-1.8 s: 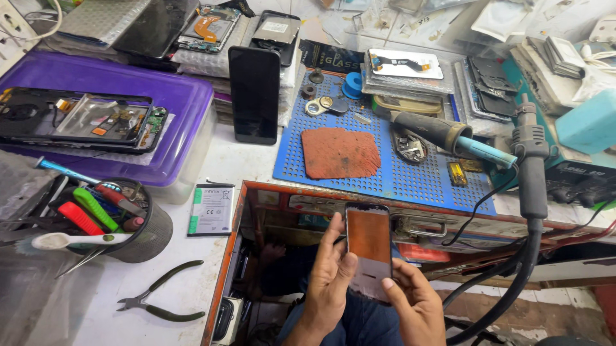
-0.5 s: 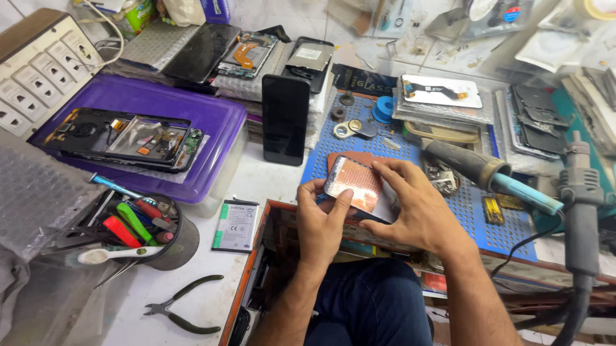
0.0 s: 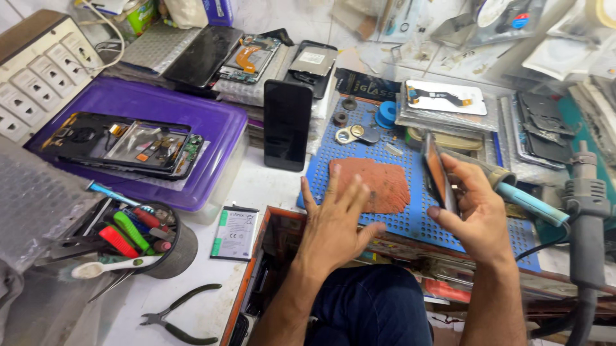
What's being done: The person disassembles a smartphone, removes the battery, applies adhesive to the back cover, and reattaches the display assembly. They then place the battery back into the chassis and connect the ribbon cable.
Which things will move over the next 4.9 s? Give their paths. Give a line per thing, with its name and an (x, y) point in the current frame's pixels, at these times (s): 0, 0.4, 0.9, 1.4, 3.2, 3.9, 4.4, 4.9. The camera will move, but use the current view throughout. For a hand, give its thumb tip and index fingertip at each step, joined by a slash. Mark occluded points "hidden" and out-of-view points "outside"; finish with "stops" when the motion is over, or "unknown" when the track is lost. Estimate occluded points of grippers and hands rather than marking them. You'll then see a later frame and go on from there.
phone chassis with copper foil: (439, 176) (422, 184) (389, 176) (363, 181) stops
left hand: (384, 225)/(365, 184) (392, 236)/(374, 233) (376, 243)/(364, 244) (400, 310)/(391, 312) unknown
right hand: (427, 212)/(443, 158) (418, 214)/(436, 168) (388, 206)/(399, 156) (373, 215)/(377, 159) unknown

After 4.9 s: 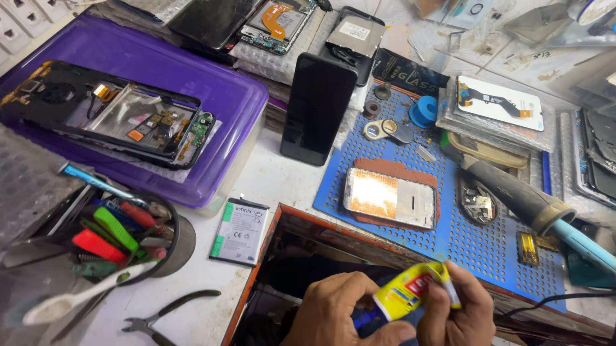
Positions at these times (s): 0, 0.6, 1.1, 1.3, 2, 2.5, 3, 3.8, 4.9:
yellow glue tube: (412, 290) (343, 277) (340, 274) (348, 280) (391, 259) (411, 267) (438, 305) (378, 172) (374, 171)
blue glue tube cap: (364, 318) (345, 309) (328, 301) (328, 289) (329, 250) (314, 254) hidden hidden hidden
left hand: (407, 339)/(377, 290) (337, 259)/(338, 265) (341, 261)/(340, 245) (355, 285)/(352, 246) (339, 252)/(332, 247) (329, 256)/(326, 242) (380, 301)/(379, 289) (348, 225)/(320, 190) (349, 217)/(335, 191)
right hand: (432, 284)/(445, 266) (348, 277)/(342, 252) (356, 286)/(351, 265) (355, 294)/(352, 265) (385, 266)/(379, 240) (405, 278)/(402, 253) (429, 315)/(424, 288) (369, 174)/(371, 165) (365, 173)/(371, 161)

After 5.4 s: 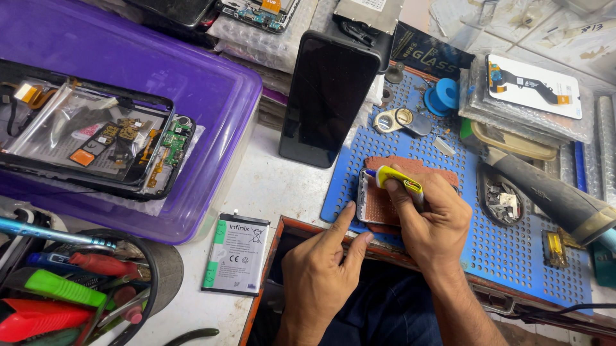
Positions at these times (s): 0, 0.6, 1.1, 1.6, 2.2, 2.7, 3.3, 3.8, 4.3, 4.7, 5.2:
yellow glue tube: (399, 181) (399, 181) (398, 182) (399, 184) (398, 184) (398, 185) (398, 189) (399, 191) (400, 193) (399, 194) (399, 199)
right hand: (391, 182)/(395, 170) (392, 183)/(394, 170) (391, 184)/(394, 171) (391, 186)/(394, 171) (392, 187)/(395, 176) (391, 188)/(394, 178) (391, 190)/(394, 179) (392, 192)/(393, 181) (392, 194)/(393, 183) (393, 195)/(392, 183) (391, 199)/(391, 187)

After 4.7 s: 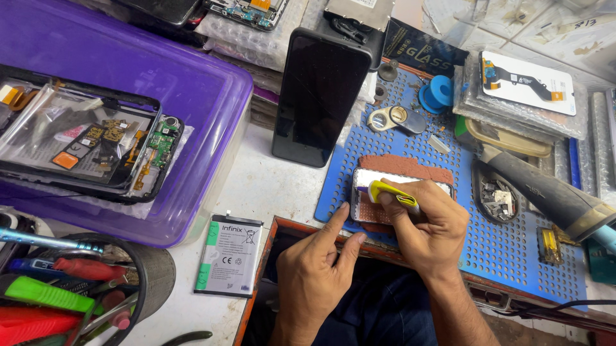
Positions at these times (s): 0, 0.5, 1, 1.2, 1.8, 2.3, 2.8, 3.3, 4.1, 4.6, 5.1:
yellow glue tube: (393, 194) (392, 199) (392, 202) (392, 204) (391, 209) (391, 213) (392, 214) (392, 215) (392, 221) (401, 223) (406, 221)
left hand: (363, 237)/(344, 206) (362, 237)/(344, 208) (361, 237)/(344, 208) (361, 237)/(343, 208) (361, 238)/(344, 207) (362, 238)/(344, 207) (356, 235)/(344, 207) (358, 235)/(343, 207) (354, 228)/(342, 208) stops
right hand: (386, 195)/(386, 183) (385, 199)/(385, 186) (386, 202)/(385, 191) (387, 203)/(385, 193) (387, 210)/(382, 199) (385, 214)/(381, 203) (386, 215)/(383, 207) (386, 216)/(383, 207) (387, 224)/(384, 212) (394, 225)/(391, 212) (397, 225)/(397, 214)

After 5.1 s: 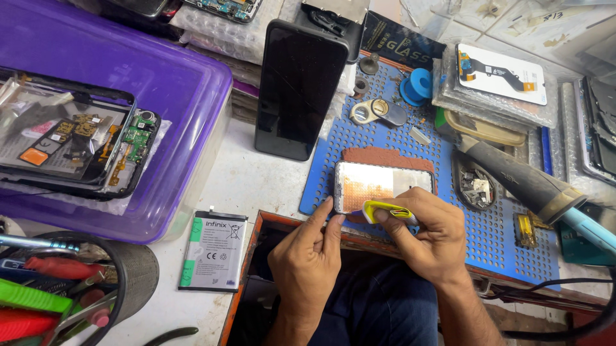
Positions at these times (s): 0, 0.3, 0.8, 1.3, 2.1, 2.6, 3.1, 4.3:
yellow glue tube: (389, 211) (384, 212) (393, 213) (408, 216) (427, 217) (444, 217) (457, 219) (477, 214)
left hand: (340, 217)/(328, 199) (341, 218)/(329, 200) (342, 219)/(329, 201) (343, 221)/(330, 201) (386, 232)/(386, 198) stops
right hand: (381, 215)/(380, 205) (376, 215)/(374, 204) (387, 218)/(386, 205) (401, 219)/(398, 208) (418, 220)/(419, 211) (435, 221)/(436, 213) (447, 222)/(449, 213) (472, 220)/(466, 210)

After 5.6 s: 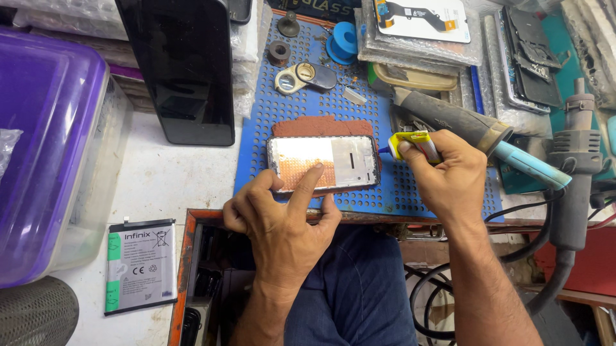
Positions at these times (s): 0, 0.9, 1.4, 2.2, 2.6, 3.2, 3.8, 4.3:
yellow glue tube: (412, 145) (405, 133) (329, 138) (307, 133) (312, 135) (326, 133) (350, 133) (369, 135)
right hand: (406, 144)/(410, 141) (399, 130)/(404, 126) (324, 142)/(323, 131) (297, 135)/(301, 129) (306, 139)/(304, 127) (319, 135)/(325, 130) (343, 133)/(347, 127) (361, 134)/(365, 127)

